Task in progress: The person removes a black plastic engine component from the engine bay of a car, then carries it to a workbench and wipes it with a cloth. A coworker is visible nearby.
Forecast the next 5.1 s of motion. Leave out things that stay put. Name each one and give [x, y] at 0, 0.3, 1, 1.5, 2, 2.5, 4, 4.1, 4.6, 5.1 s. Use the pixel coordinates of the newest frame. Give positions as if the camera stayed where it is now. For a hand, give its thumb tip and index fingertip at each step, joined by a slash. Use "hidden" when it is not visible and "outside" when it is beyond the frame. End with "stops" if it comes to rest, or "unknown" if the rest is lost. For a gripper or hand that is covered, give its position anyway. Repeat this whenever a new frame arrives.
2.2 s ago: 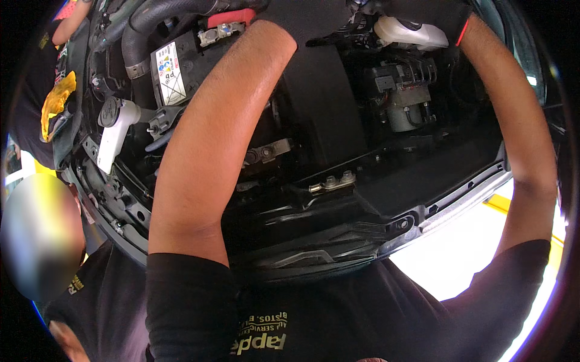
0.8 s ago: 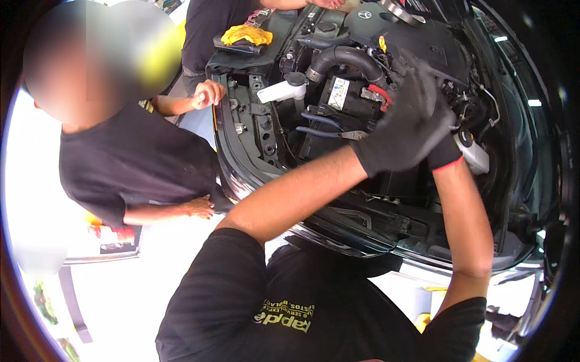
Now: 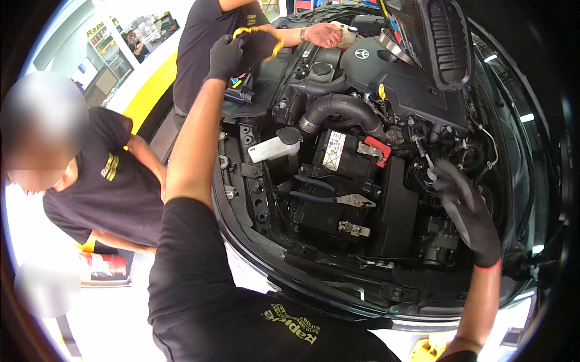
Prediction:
yellow cloth rag: [258, 43] [400, 114] [345, 129] [356, 153] [352, 149] stops
blue-handled pliers: [340, 196] [340, 196] [340, 196] [345, 175] [350, 152] hidden hidden hidden hidden hidden
left hand: [239, 43]/[238, 44] [396, 135]/[393, 101] [355, 157]/[365, 129] [353, 151]/[355, 129] [348, 96]/[365, 87] [481, 128]/[474, 105] [471, 170]/[478, 153] [473, 171]/[480, 156] [474, 175]/[480, 161] [440, 119]/[438, 104]
right hand: [446, 199]/[443, 163] [398, 97]/[375, 83] [378, 172]/[381, 157] [306, 194]/[311, 181] [361, 182]/[351, 154] [462, 132]/[463, 113] [465, 176]/[467, 167] [466, 182]/[468, 173] [468, 206]/[472, 197] [480, 181]/[487, 173]

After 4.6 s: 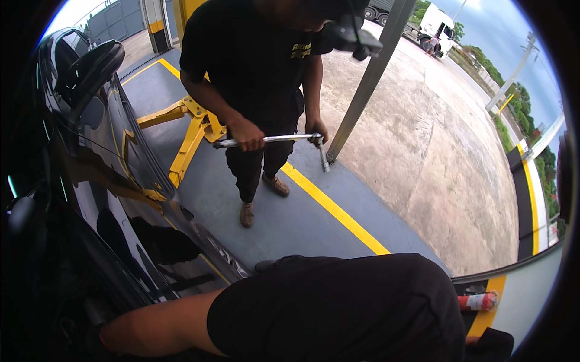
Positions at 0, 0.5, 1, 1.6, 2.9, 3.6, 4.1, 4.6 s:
right hand: [112, 349]/[104, 344] [91, 338]/[81, 333] [104, 361]/outside outside [102, 360]/[100, 361] outside/[93, 361] outside [97, 356]/[94, 358]

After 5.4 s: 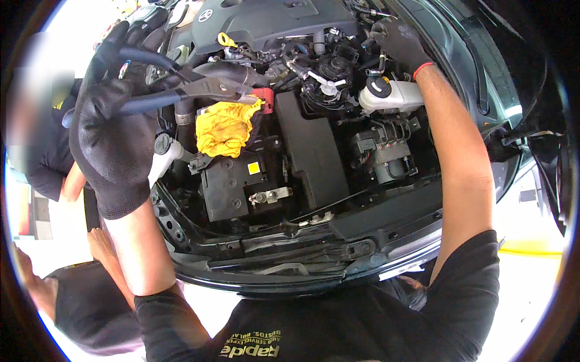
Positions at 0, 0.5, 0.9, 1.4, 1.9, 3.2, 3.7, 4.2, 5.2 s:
blue-handled pliers: [177, 86] [168, 81] [298, 43] [357, 40] [360, 21] [347, 21] [331, 19] [325, 27] [316, 39]
left hand: [110, 97]/[113, 55] [111, 78]/[125, 28] outside [299, 59]/[296, 52] [313, 39]/[299, 37] [286, 13]/[282, 3] [324, 44]/[315, 32] [323, 48]/[318, 39] [311, 71]/[308, 59]
right hand: [373, 33]/[376, 26] [363, 27]/[365, 15] [334, 24]/[328, 10] outside outside outside outside [304, 7]/outside [288, 42]/outside

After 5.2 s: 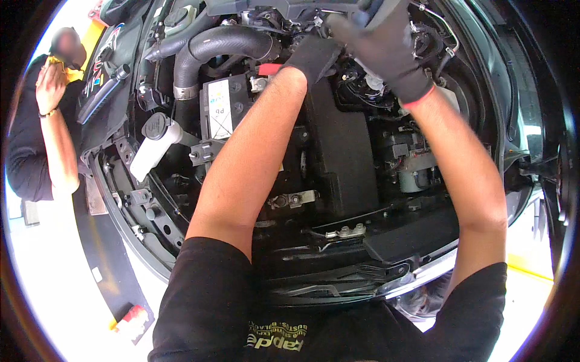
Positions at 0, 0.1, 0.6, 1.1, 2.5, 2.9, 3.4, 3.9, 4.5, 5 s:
blue-handled pliers: [361, 16] [319, 32] [356, 30] [351, 1] [301, 116] stops
left hand: [344, 50]/[340, 36] [345, 45]/[340, 32] [334, 36]/[327, 36] [289, 39]/[302, 24] [339, 27]/[338, 23] [344, 33]/[354, 29] [343, 40]/[356, 28] [357, 28]/[357, 24] [348, 29]/[352, 28] [347, 71]/[350, 53]
right hand: [340, 12]/outside [332, 11]/outside outside outside [425, 45]/[428, 26] [430, 50]/[435, 35] [427, 60]/[431, 45] [414, 56]/[416, 43] [415, 55]/[416, 45] [399, 64]/[397, 58]

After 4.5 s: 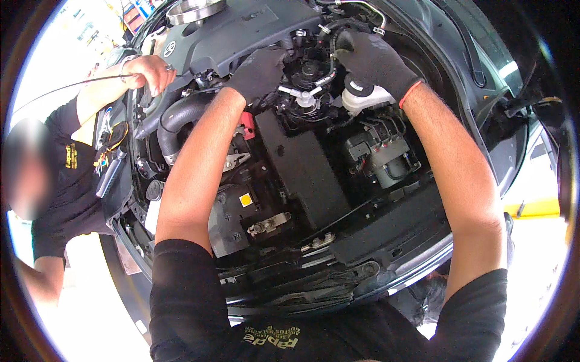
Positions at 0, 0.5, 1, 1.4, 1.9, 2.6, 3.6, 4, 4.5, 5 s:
left hand: [279, 62]/[284, 58] [270, 108]/[270, 90] [214, 237]/[216, 202] [249, 204]/[253, 173] [322, 125]/[323, 115] [322, 122]/[317, 118] [321, 115]/[319, 107] [322, 116]/[320, 107] [318, 135]/[322, 119] [340, 159]/[340, 144]
right hand: [345, 55]/[344, 45] [338, 71]/[335, 65] [342, 57]/[346, 51] [348, 53]/[345, 48] [335, 54]/[337, 50] [338, 54]/[340, 49] [343, 47]/[340, 43] [346, 49]/[342, 43] [336, 66]/[333, 63] [344, 115]/[340, 111]

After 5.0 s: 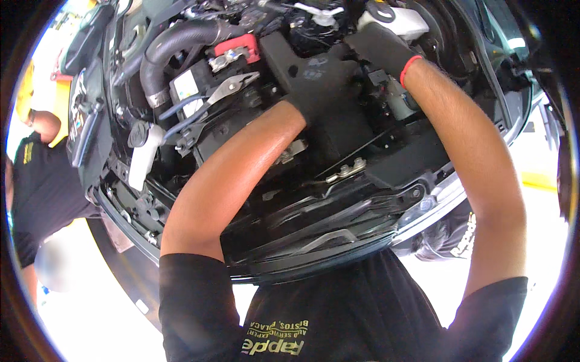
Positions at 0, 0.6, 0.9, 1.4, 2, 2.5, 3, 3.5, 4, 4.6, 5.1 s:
black plastic fuel filter assembly: [319, 25] [319, 25] [319, 25] [319, 25] [319, 25] [324, 22] [319, 23] [322, 23] [316, 13] outside outside
left hand: [355, 86]/[355, 72] [342, 85]/[344, 70] [345, 89]/[348, 71] [257, 18]/[248, 13] [285, 32]/[275, 23] [329, 38]/[305, 19] [323, 36]/[306, 21] [327, 39]/[308, 22] [318, 22]/[309, 5] [333, 15]/outside [317, 9]/outside
right hand: [355, 46]/[350, 43] [375, 50]/[373, 50] [372, 62]/[371, 57] [375, 31]/[373, 31] outside outside outside outside outside outside outside

